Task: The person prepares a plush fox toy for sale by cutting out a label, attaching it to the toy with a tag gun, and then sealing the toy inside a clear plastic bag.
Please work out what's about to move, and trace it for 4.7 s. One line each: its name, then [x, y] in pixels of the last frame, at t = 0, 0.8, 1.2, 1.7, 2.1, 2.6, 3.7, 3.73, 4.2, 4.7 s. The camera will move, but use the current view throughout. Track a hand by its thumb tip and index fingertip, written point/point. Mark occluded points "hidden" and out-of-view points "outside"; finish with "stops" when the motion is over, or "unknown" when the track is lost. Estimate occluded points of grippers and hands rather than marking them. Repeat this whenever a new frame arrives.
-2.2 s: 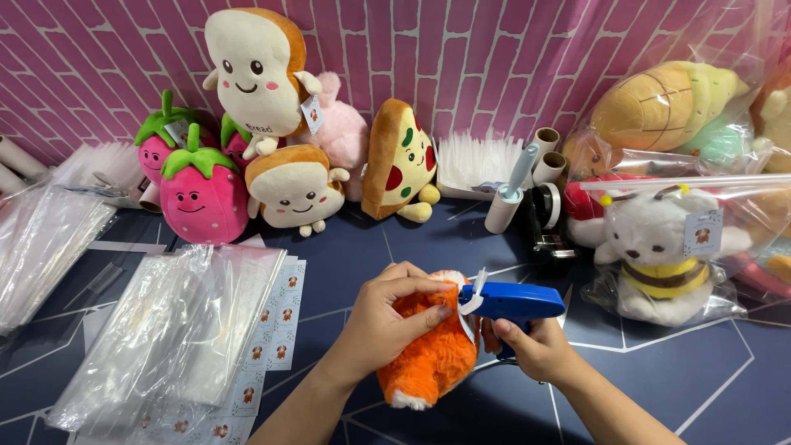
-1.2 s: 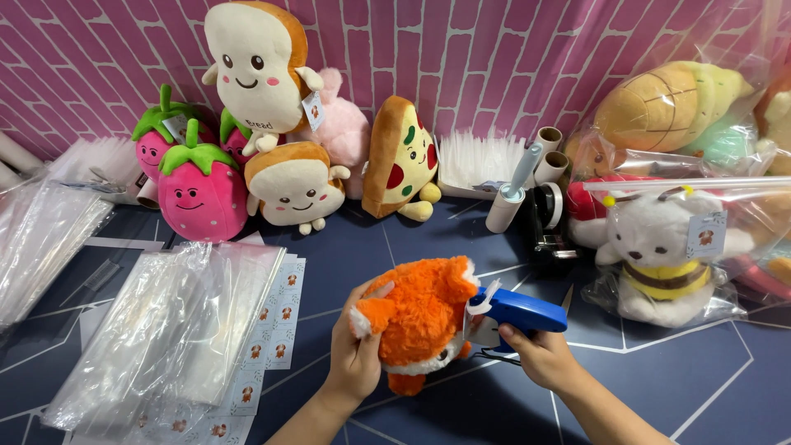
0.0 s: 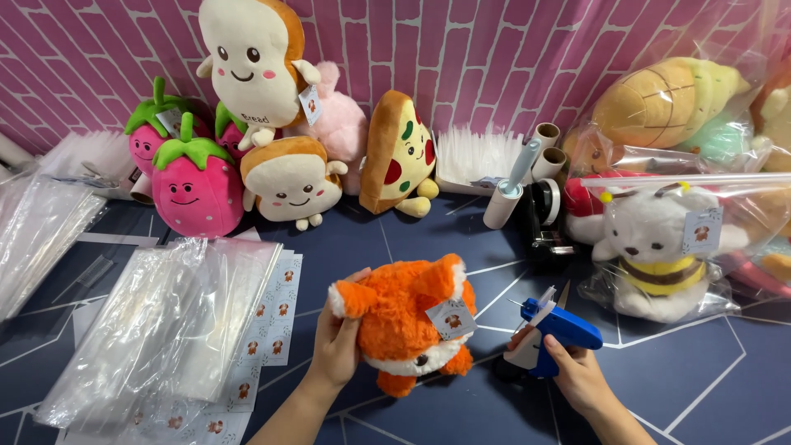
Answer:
orange plush fox: [408, 321] [410, 312] [416, 305] [409, 302] [414, 304] [415, 305] [421, 287] [422, 281] [422, 202] [418, 184]
blue tag gun: [556, 334] [621, 332] [679, 344] [607, 337] [526, 312] [552, 308] [538, 311] stops
left hand: [355, 309]/[367, 274] [362, 299]/[348, 260] [363, 303]/[369, 257] [360, 304]/[380, 274] [365, 303]/[379, 267] [366, 303]/[382, 270] [397, 321]/[376, 269] [397, 312]/[375, 262] [401, 232]/[372, 193] [416, 230]/[374, 197]
right hand: [548, 335]/[524, 330] [621, 343]/[612, 318] [680, 356]/[673, 331] [624, 343]/[623, 315] [535, 319]/[541, 300] [566, 314]/[571, 292] [437, 339]/[449, 292] [436, 332]/[448, 287] [433, 247]/[458, 214] [425, 231]/[448, 206]

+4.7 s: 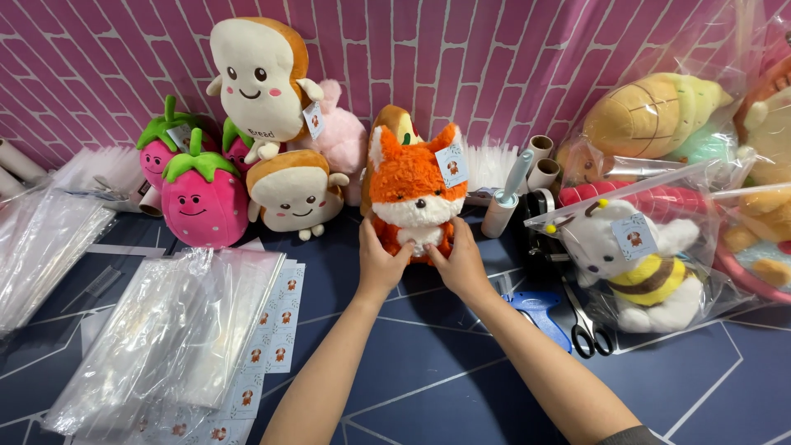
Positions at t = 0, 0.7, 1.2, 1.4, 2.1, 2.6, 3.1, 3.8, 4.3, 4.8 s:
clear plastic bag: [130, 339] [130, 339] [130, 339] [130, 339] [128, 342] [128, 333] [117, 321] [381, 329] [419, 371] [419, 371]
left hand: [416, 239]/[375, 207] [410, 271]/[368, 236] [294, 346]/[284, 326] [154, 341]/[133, 322] [161, 338]/[161, 322] [109, 362]/[83, 340] [40, 327]/[38, 320] [321, 329]/[336, 324] [402, 404]/[400, 372] [417, 442]/[420, 407]
right hand: [425, 240]/[447, 215] [427, 264]/[451, 231] [494, 353]/[489, 347] [539, 342]/[537, 341] [543, 339]/[538, 337] [541, 336]/[537, 336] [539, 337]/[536, 336] [538, 337]/[536, 336] [543, 336]/[540, 335] [526, 361]/[524, 321]

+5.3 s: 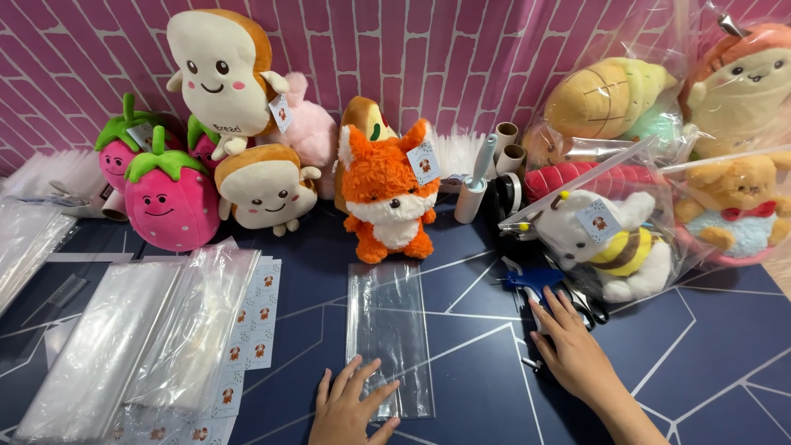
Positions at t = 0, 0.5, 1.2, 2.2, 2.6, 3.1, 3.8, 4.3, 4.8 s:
bagged white plush bear in bee costume: [602, 242] [602, 242] [619, 233] [620, 230] [600, 230] [672, 226] [639, 225] [637, 228] [659, 226]
clear plastic bag: [389, 340] [389, 340] [389, 340] [389, 340] [389, 340] [389, 340] [389, 340] [389, 340] [364, 338]
left hand: [398, 419]/[399, 387] [396, 419]/[399, 387] [393, 415]/[393, 384] [392, 416]/[393, 384] [393, 417]/[394, 385] [393, 416]/[393, 386] [395, 420]/[393, 385] [392, 413]/[390, 384] [379, 400]/[374, 384]
right hand: [534, 335]/[531, 300] [567, 308]/[571, 292] [609, 261]/[665, 228] [567, 290]/[585, 274] [585, 257]/[641, 219] [656, 233]/[722, 236] [624, 244]/[691, 230] [624, 250]/[680, 232] [644, 236]/[699, 242]

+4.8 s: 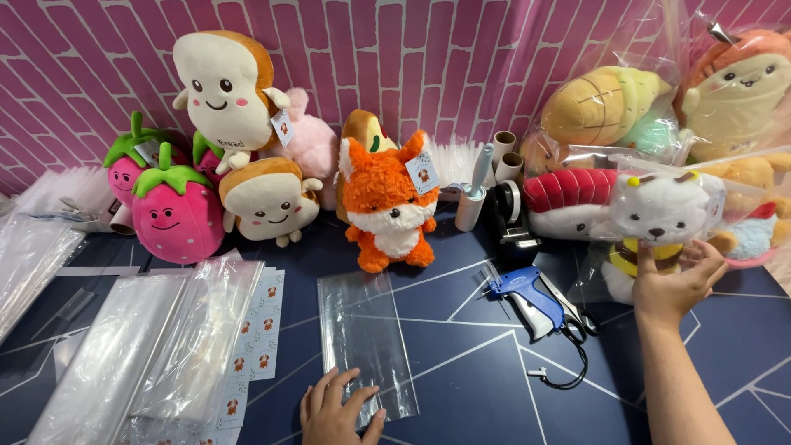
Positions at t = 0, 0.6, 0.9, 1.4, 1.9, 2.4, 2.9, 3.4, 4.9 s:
blue tag gun: [526, 295] [526, 295] [526, 295] [558, 308] [578, 300] [571, 284] [569, 284] stops
black-handled scissors: [572, 313] [572, 313] [572, 313] [572, 313] [615, 314] stops
bagged white plush bear in bee costume: [656, 230] [663, 232] [658, 232] [660, 233] [662, 232] [657, 233] [642, 235] [633, 237] [633, 237]
left hand: [382, 409]/[378, 393] [430, 403]/[428, 367] [541, 402]/[542, 342] [574, 399]/[576, 343] [583, 380]/[592, 328] [573, 363]/[578, 312] [571, 357]/[576, 308] [441, 411]/[438, 368] [310, 325]/[302, 307]
right hand: [642, 240]/[696, 244] [648, 242]/[699, 246] [646, 242]/[695, 246] [649, 243]/[698, 247] [652, 242]/[700, 246] [643, 243]/[696, 245] [621, 257]/[696, 245] [587, 287]/[626, 272] [499, 318]/[502, 310]

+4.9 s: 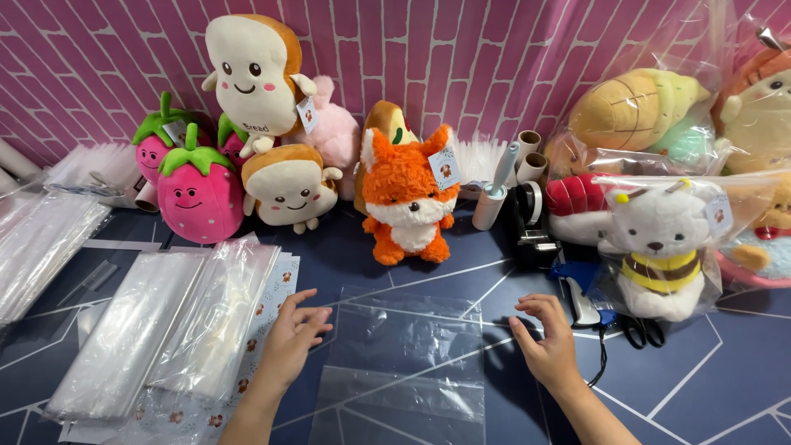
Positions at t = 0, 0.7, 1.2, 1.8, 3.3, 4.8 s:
orange plush fox: [409, 198] [409, 198] [409, 198] [409, 198] [417, 200] [431, 232]
clear plastic bag: [403, 368] [413, 359] [421, 348] [427, 317] [417, 302] [436, 317]
left hand: [324, 310]/[317, 293] [390, 295]/[384, 302] [397, 290]/[399, 286] [397, 294]/[393, 290] [379, 250]/[381, 249] [376, 242]/[378, 250]
right hand: [513, 319]/[516, 311] [517, 319]/[517, 313] [467, 297]/[462, 275] [468, 283]/[468, 291] [454, 243]/[455, 244] [475, 247]/[469, 245]

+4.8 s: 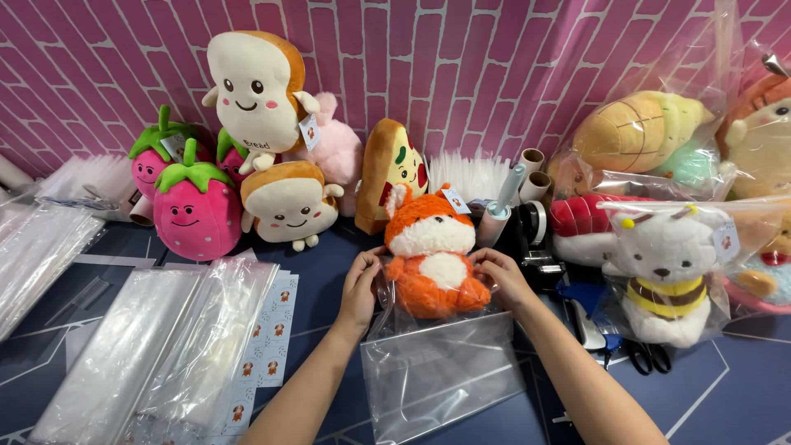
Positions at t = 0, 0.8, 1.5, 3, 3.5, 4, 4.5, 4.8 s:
orange plush fox: [433, 253] [449, 260] [448, 290] [445, 335] [454, 331] [455, 347] [456, 356] [470, 332]
clear plastic bag: [441, 352] [481, 350] [461, 366] [449, 392] [457, 388] [457, 379] [456, 363] [455, 337]
left hand: [376, 262]/[378, 270] [389, 263]/[391, 277] [379, 268]/[376, 288] [374, 303]/[379, 323] [404, 324]/[401, 325] [386, 305]/[384, 313] [366, 286]/[367, 294] [374, 271]/[380, 279]
right hand: [477, 266]/[470, 264] [485, 254]/[485, 258] [500, 254]/[497, 266] [493, 340]/[486, 344] [508, 308]/[503, 311] [514, 307]/[506, 311] [539, 299]/[530, 301] [562, 248]/[555, 261]

